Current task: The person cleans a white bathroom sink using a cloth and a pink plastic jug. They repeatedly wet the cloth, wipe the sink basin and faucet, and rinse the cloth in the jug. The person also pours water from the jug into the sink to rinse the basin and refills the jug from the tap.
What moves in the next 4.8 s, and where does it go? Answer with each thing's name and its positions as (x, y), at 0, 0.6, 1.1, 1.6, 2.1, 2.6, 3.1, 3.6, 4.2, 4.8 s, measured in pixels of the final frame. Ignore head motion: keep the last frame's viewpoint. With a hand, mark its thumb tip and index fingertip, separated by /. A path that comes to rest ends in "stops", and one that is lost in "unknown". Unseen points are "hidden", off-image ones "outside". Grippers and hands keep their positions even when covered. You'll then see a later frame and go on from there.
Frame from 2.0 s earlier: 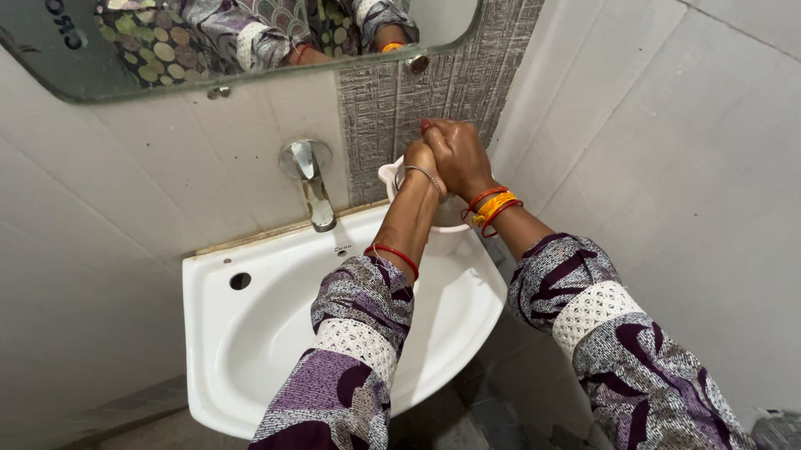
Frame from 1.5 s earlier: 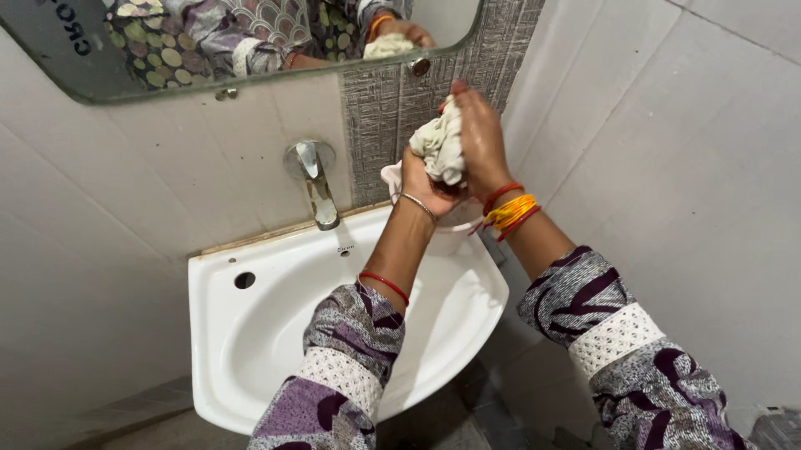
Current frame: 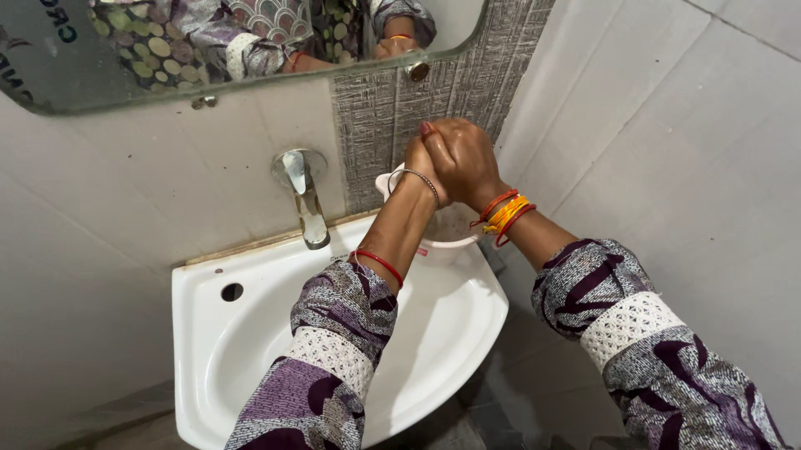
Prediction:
white cloth with maroon trim: hidden (450, 154) (424, 205) (336, 319) (406, 284) (349, 301) (318, 303) (304, 315) (400, 357) (274, 402)
left hand: (426, 125)/(455, 130) (439, 112)/(462, 118) (412, 172)/(412, 144) (304, 272)/(326, 291) (278, 322)/(267, 289) (261, 319)/(261, 286) (245, 327)/(251, 296) (236, 322)/(246, 294) (249, 327)/(247, 287) (241, 323)/(244, 291)
right hand: (427, 129)/(431, 143) (456, 122)/(449, 117) (426, 255)/(433, 167) (331, 350)/(348, 284) (411, 276)/(422, 262) (315, 290)/(338, 267) (326, 302)/(339, 278) (269, 316)/(297, 303) (384, 344)/(392, 341) (262, 434)/(284, 381)

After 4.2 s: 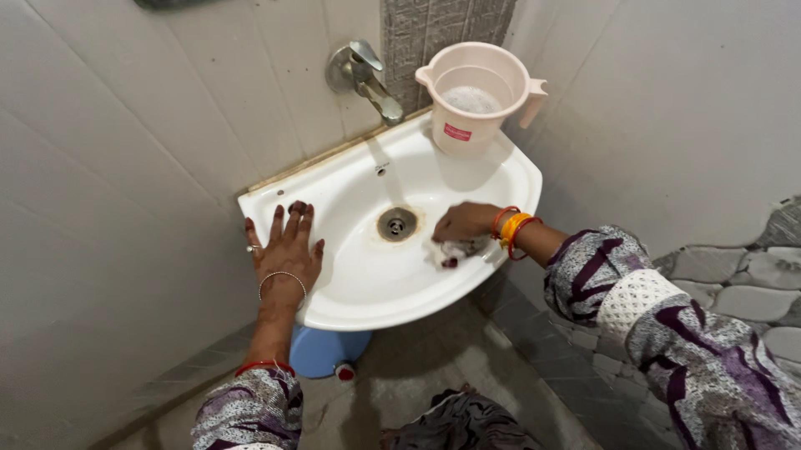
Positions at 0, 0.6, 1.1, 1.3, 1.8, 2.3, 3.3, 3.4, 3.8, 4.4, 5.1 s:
white cloth with maroon trim: (453, 250) (360, 299) (404, 240) (389, 227) (369, 299) (333, 285) (387, 154) (333, 168) (267, 229) (435, 323) (556, 107)
left hand: (318, 243)/(307, 207) (312, 238)/(305, 211) (311, 238)/(305, 212) (312, 237)/(307, 211) (311, 237)/(306, 211) (305, 222)/(284, 196) (294, 222)/(245, 205) (289, 221)/(240, 205) (247, 219)/(218, 207) (322, 243)/(301, 226) (396, 246)/(373, 223)
right hand: (438, 240)/(441, 241) (361, 321)/(359, 286) (425, 233)/(438, 199) (366, 257)/(381, 227) (386, 307)/(361, 301) (358, 310)/(337, 288) (363, 175)/(371, 147) (323, 199)/(326, 172) (283, 260)/(258, 237) (458, 326)/(463, 337) (567, 127)/(571, 70)

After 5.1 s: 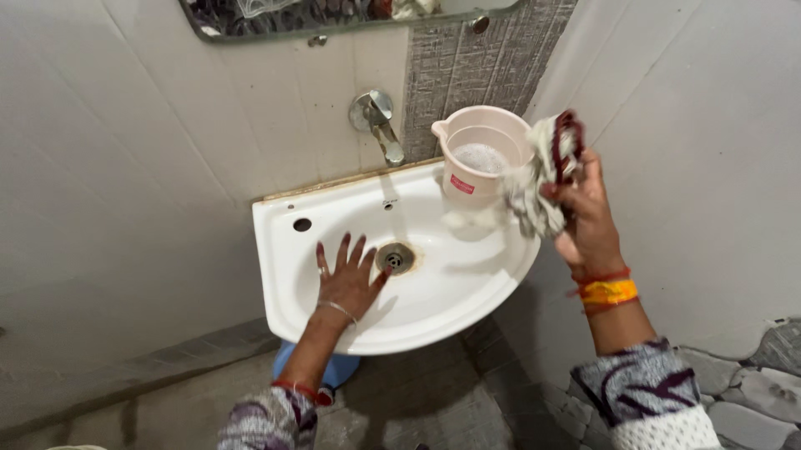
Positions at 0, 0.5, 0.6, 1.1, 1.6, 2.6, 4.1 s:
white cloth with maroon trim: (544, 172) (488, 233) (499, 233) (548, 189) (469, 168) (475, 179) (475, 179)
pink plastic jug: (482, 153) (482, 153) (489, 148) (437, 199) (394, 245) (410, 247) (438, 246)
left hand: (385, 273)/(369, 248) (467, 214)/(444, 158) (488, 195)/(463, 149) (427, 234)/(410, 215) (382, 289)/(373, 278) (395, 262)/(384, 255) (371, 289)/(368, 260)
right hand: (552, 192)/(565, 141) (497, 253)/(502, 228) (505, 253)/(513, 228) (542, 207)/(559, 183) (446, 201)/(450, 182) (448, 222)/(447, 222) (413, 242)/(421, 230)

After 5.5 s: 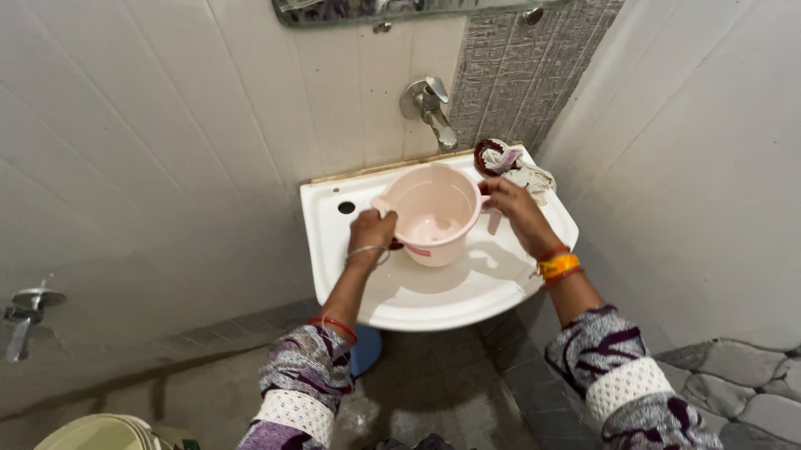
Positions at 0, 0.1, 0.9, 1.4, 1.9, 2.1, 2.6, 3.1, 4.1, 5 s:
pink plastic jug: (431, 214) (425, 198) (446, 189) (446, 189) (454, 194) (455, 196) (452, 194) (449, 191) (444, 217) (445, 196)
left hand: (393, 213)/(392, 226) (386, 199)/(383, 215) (402, 153)/(400, 161) (404, 156)/(402, 163) (412, 160)/(414, 166) (412, 163)/(413, 167) (408, 163)/(405, 168) (409, 160)/(403, 164) (407, 200)/(404, 205) (403, 164)/(401, 172)
right hand: (491, 195)/(479, 191) (484, 167)/(471, 162) (448, 88)/(442, 81) stops

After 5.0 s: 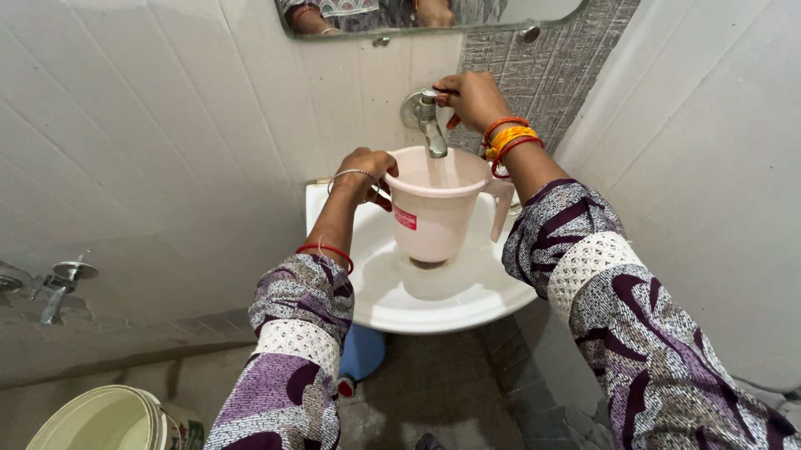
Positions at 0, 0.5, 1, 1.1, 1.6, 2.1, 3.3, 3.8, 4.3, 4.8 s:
white cloth with maroon trim: (507, 182) (507, 182) (507, 182) (507, 182) (513, 173) (436, 198) (416, 226) (418, 229) (434, 189) (439, 186)
pink plastic jug: (434, 202) (434, 200) (438, 223) (442, 232) (444, 228) (435, 236) (432, 216) (433, 216) (438, 224) (438, 224)
left hand: (393, 169)/(393, 177) (396, 166)/(395, 174) (406, 201)/(400, 209) (409, 214)/(402, 221) (410, 231)/(407, 241) (407, 231)/(401, 243) (405, 241)/(399, 243) (408, 242)/(400, 244) (419, 188)/(432, 195) (419, 197)/(444, 199)
right hand: (440, 97)/(435, 87) (434, 98)/(432, 97) (431, 99)/(437, 109) (465, 108)/(459, 117) (502, 218)/(506, 176) (458, 233)/(441, 212) (416, 260)/(415, 256) (417, 263)/(414, 260) (462, 203)/(445, 194) (463, 180)/(453, 177)

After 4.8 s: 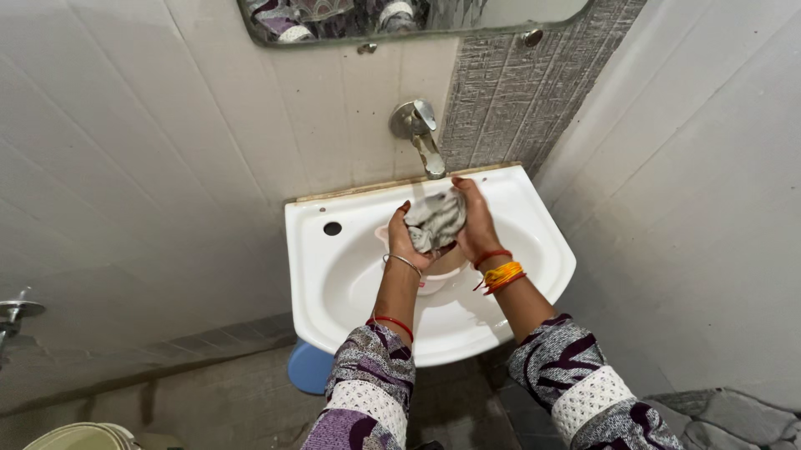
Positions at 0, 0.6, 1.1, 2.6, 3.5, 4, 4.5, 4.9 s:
white cloth with maroon trim: (434, 220) (430, 226) (427, 231) hidden (496, 160) (551, 217) (536, 163) (552, 213)
left hand: (409, 203)/(436, 203) (417, 204)/(429, 197) (419, 205)/(440, 205) (426, 197)/(440, 192) (470, 183)/(471, 185) (510, 220)/(500, 196) (486, 231)/(487, 196) (481, 213)/(484, 208)
right hand: (457, 187)/(446, 184) (415, 208)/(414, 203) (428, 192)/(428, 200) (416, 197)/(418, 204) (493, 186)/(482, 166) (539, 234)/(532, 217) (518, 170)/(527, 161) (531, 216)/(536, 217)

